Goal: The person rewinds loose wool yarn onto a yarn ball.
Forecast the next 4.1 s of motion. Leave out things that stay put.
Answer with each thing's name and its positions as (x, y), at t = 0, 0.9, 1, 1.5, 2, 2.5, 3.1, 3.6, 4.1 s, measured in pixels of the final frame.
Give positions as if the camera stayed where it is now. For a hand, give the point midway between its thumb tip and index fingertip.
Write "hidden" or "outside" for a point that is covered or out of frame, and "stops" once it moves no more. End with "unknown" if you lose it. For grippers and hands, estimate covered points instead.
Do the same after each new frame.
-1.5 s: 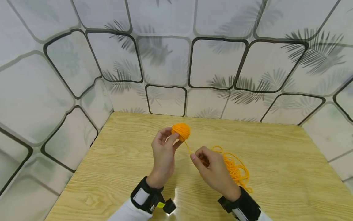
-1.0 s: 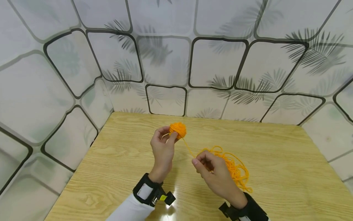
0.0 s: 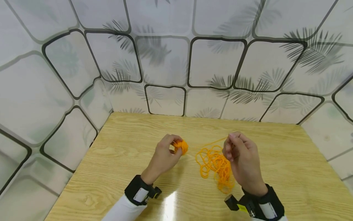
orange yarn ball: (181, 147) (199, 180) (199, 177) (194, 153) (190, 139) (187, 136) (184, 136) (191, 158) (201, 174)
loose orange yarn: (217, 165) (217, 165) (215, 165) (209, 169) (228, 165) (225, 162) (210, 165) (218, 166) (219, 166)
left hand: (182, 145) (195, 172) (194, 169) (187, 148) (184, 134) (184, 134) (186, 138) (193, 156) (199, 169)
right hand: (230, 139) (216, 130) (213, 132) (201, 142) (196, 156) (194, 163) (215, 154) (227, 141) (216, 130)

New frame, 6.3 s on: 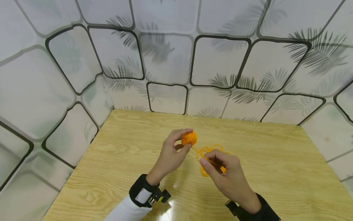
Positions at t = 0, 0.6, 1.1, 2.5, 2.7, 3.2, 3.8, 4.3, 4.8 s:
orange yarn ball: (189, 138) (195, 151) (201, 163) (177, 129) (177, 130) (184, 136) (191, 150) (198, 159) (197, 154)
loose orange yarn: (215, 155) (219, 166) (222, 165) (224, 157) (223, 156) (212, 166) (218, 164) stops
left hand: (192, 138) (197, 151) (199, 159) (173, 129) (174, 129) (186, 137) (195, 153) (199, 163) (196, 155)
right hand: (203, 162) (215, 141) (216, 127) (198, 160) (199, 162) (210, 152) (223, 136) (222, 129) (211, 138)

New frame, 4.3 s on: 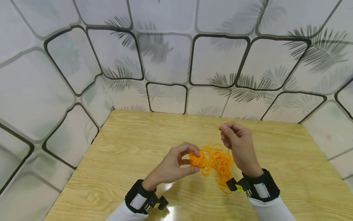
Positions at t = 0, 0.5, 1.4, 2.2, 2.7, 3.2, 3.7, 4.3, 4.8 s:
orange yarn ball: (197, 159) (196, 154) (181, 136) (188, 144) (193, 153) (201, 158) (190, 142) (182, 137) (186, 142)
loose orange yarn: (220, 165) (219, 165) (217, 153) (212, 167) (217, 168) (219, 167) (213, 169) (218, 155) (208, 158)
left hand: (198, 162) (195, 155) (185, 134) (193, 146) (200, 151) (202, 157) (190, 142) (185, 136) (190, 139)
right hand: (221, 129) (211, 137) (201, 161) (206, 154) (210, 144) (207, 139) (198, 152) (197, 158) (202, 158)

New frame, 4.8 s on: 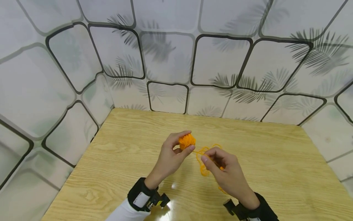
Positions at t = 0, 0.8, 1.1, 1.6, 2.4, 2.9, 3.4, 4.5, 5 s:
orange yarn ball: (188, 142) (194, 152) (196, 156) (198, 157) (190, 139) (185, 136) (189, 143) (198, 161) (199, 160)
loose orange yarn: (210, 158) (218, 167) (220, 165) (219, 164) (216, 171) (222, 159) (218, 155) (220, 167) (220, 166)
left hand: (192, 139) (199, 152) (201, 157) (201, 156) (191, 139) (186, 135) (193, 142) (202, 162) (201, 156)
right hand: (204, 159) (212, 141) (213, 130) (206, 130) (195, 150) (193, 165) (201, 162) (210, 136) (208, 131)

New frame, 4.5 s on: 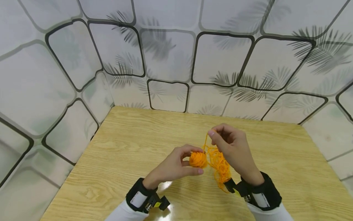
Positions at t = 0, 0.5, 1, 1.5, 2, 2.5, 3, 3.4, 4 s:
orange yarn ball: (198, 160) (200, 159) (195, 148) (186, 137) (190, 143) (198, 157) (202, 165) (201, 155) (193, 142)
loose orange yarn: (220, 166) (220, 165) (218, 171) (222, 155) (221, 154) (221, 174) (221, 169) (221, 170) (225, 161)
left hand: (202, 161) (202, 155) (198, 148) (190, 137) (194, 141) (203, 156) (207, 164) (202, 152) (194, 141)
right hand: (210, 135) (208, 130) (202, 142) (199, 159) (201, 163) (209, 151) (212, 141) (206, 141) (198, 154)

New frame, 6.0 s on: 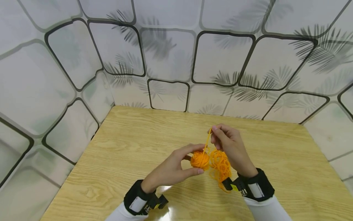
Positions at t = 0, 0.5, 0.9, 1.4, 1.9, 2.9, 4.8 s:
orange yarn ball: (200, 160) (200, 157) (194, 147) (187, 138) (190, 145) (199, 163) (190, 146)
loose orange yarn: (221, 165) (219, 174) (227, 160) (222, 160) (220, 154) (221, 167) hidden
left hand: (204, 158) (201, 154) (197, 146) (191, 137) (195, 143) (203, 158) (195, 144)
right hand: (212, 132) (200, 145) (196, 154) (192, 166) (200, 162) (214, 135) unknown

